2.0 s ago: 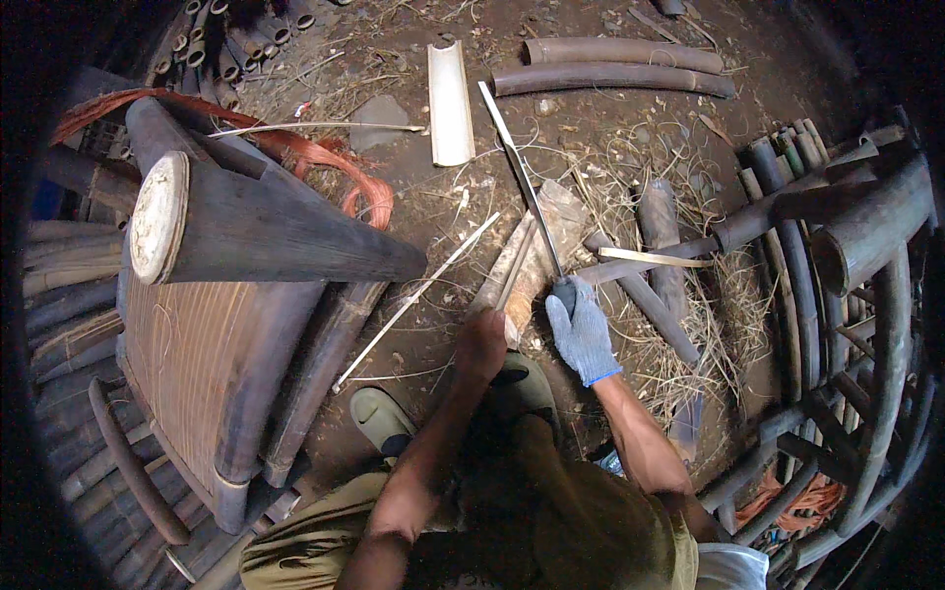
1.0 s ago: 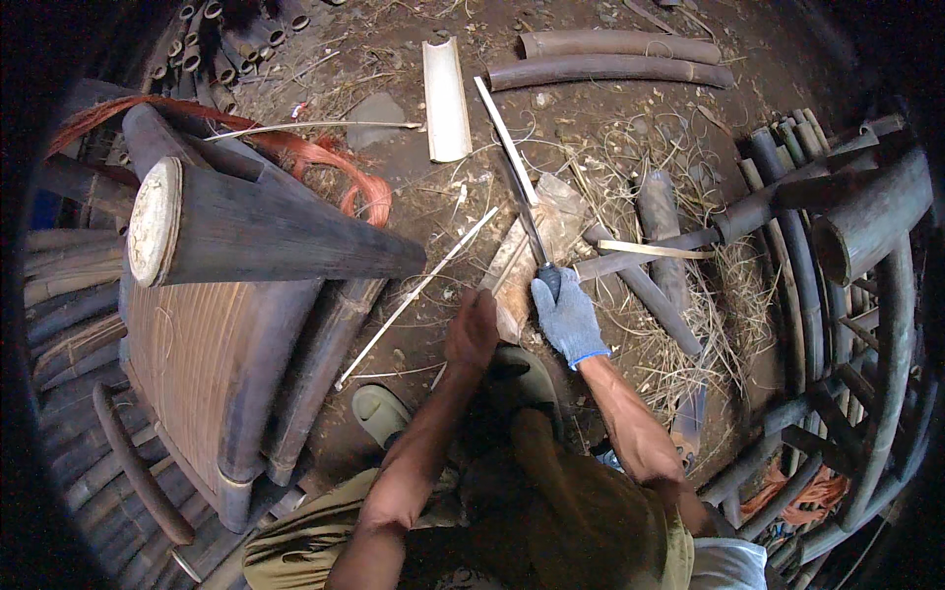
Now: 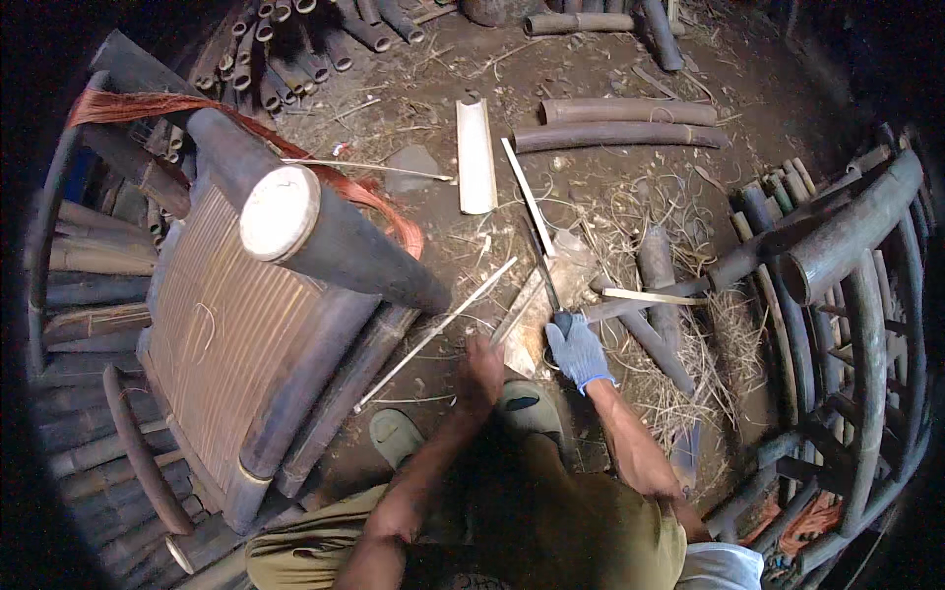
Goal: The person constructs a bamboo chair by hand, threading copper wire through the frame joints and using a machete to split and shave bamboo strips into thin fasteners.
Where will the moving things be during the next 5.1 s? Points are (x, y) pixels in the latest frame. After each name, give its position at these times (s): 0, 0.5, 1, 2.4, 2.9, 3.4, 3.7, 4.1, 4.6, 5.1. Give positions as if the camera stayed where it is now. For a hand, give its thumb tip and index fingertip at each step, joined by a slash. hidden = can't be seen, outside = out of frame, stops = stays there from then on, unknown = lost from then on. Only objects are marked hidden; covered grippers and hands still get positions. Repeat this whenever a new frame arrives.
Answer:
machete with wooden handle: (545, 274) (549, 268) (553, 262) (553, 275) (605, 274) (620, 275) (577, 321) (562, 314) (567, 311) (574, 297)
short flat bamboo strip: (505, 324) (496, 319) (506, 319) (506, 324) (508, 319) (495, 293) (489, 250) (470, 288) (504, 320) (502, 299)
left hand: (497, 347)/(487, 342) (488, 352)/(484, 354) (494, 346)/(486, 351) (491, 344)/(485, 351) (494, 350)/(482, 351) (485, 323)/(489, 328) (496, 294)/(493, 286) (507, 274)/(500, 273) (524, 316)/(520, 308) (512, 303)/(507, 293)
right hand: (550, 318)/(565, 318) (553, 328)/(566, 320) (556, 314)/(570, 306) (559, 332)/(571, 316) (566, 325)/(582, 309) (595, 329)/(608, 314) (582, 374)/(591, 370) (570, 368)/(580, 352) (575, 364)/(582, 356) (575, 344)/(582, 337)

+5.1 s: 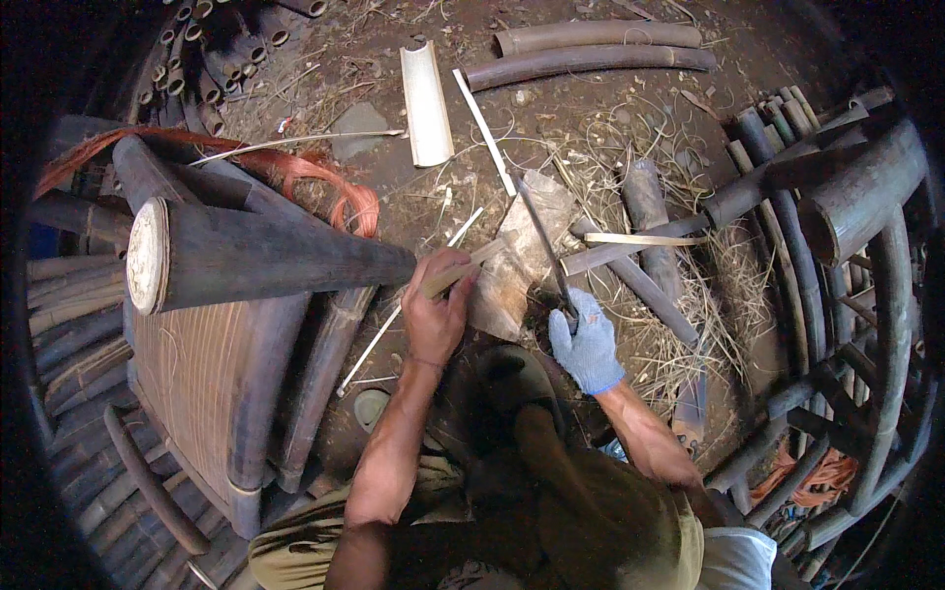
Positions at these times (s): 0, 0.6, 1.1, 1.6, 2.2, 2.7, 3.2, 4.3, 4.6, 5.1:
machete with wooden handle: (549, 254) (541, 247) (588, 208) (531, 256) (547, 273) (658, 256) (791, 163) outside (100, 211) (136, 281)
short flat bamboo strip: (461, 268) (462, 259) (510, 375) (474, 366) (485, 393) (512, 404) (158, 416) (112, 279) stops
left hand: (472, 272)/(466, 262) (477, 255)/(469, 238) (516, 359)/(537, 354) (470, 385)/(488, 379) (478, 430)/(484, 425) (484, 451)/(481, 429) (178, 423)/(171, 385) (116, 236)/(121, 244) (113, 239)/(119, 242) (117, 251)/(120, 248)
right hand: (555, 309)/(564, 299) (557, 300)/(565, 292) (544, 278)/(542, 277) (556, 323)/(572, 287) (568, 298)/(587, 295) (603, 332)/(586, 311) (712, 233)/(699, 213) (301, 138)/outside (144, 331)/(122, 205) (143, 297)/(137, 250)

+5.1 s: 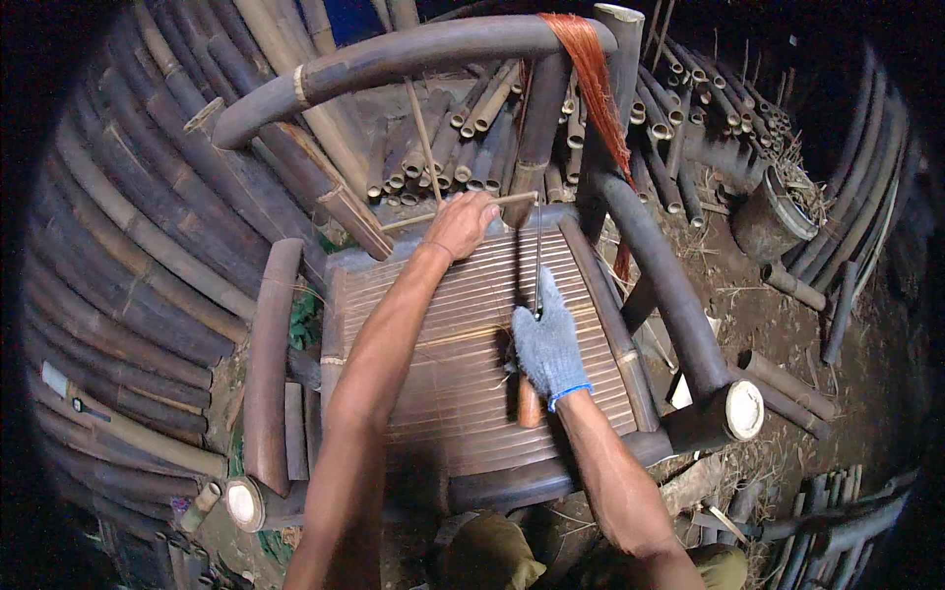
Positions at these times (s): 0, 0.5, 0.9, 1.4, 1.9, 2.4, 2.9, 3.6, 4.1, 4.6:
machete with wooden handle: (537, 280) (527, 272) (586, 265) (584, 260) (540, 269) (519, 274) (546, 291) (558, 229) (501, 164) (488, 201)
short flat bamboo strip: (458, 212) (452, 211) (460, 209) (454, 209) (450, 210) (445, 210) (449, 201) (445, 202) (438, 207) (443, 213)
left hand: (496, 208)/(489, 204) (496, 208)/(486, 203) (492, 209)/(483, 201) (488, 207)/(481, 200) (487, 202)/(482, 192) (484, 202)/(478, 191) (486, 183)/(477, 187) (431, 246)/(394, 210) (433, 253)/(404, 210) (426, 255)/(405, 213)
right hand: (542, 305)/(561, 267) (519, 301)/(546, 260) (532, 297)/(564, 258) (536, 295)/(573, 260) (525, 297)/(558, 256) (512, 313)/(542, 266) (526, 317)/(546, 277) (572, 304)/(587, 269) (514, 203)/(528, 192) (501, 237)/(514, 227)

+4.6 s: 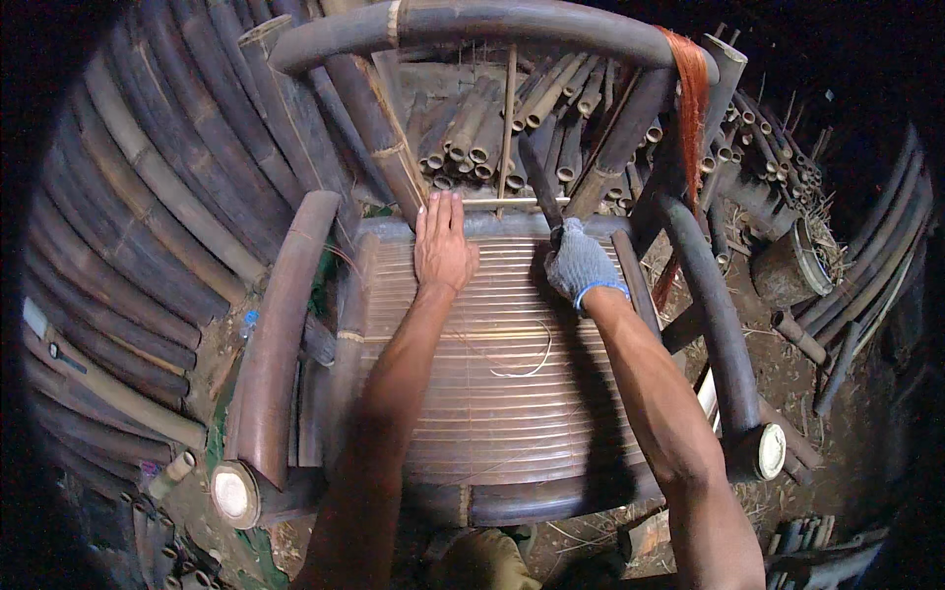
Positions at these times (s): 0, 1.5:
machete with wooden handle: (546, 199) (467, 223)
left hand: (465, 244)/(451, 194) (421, 259)/(411, 222)
right hand: (553, 240)/(568, 232) (496, 268)/(505, 258)

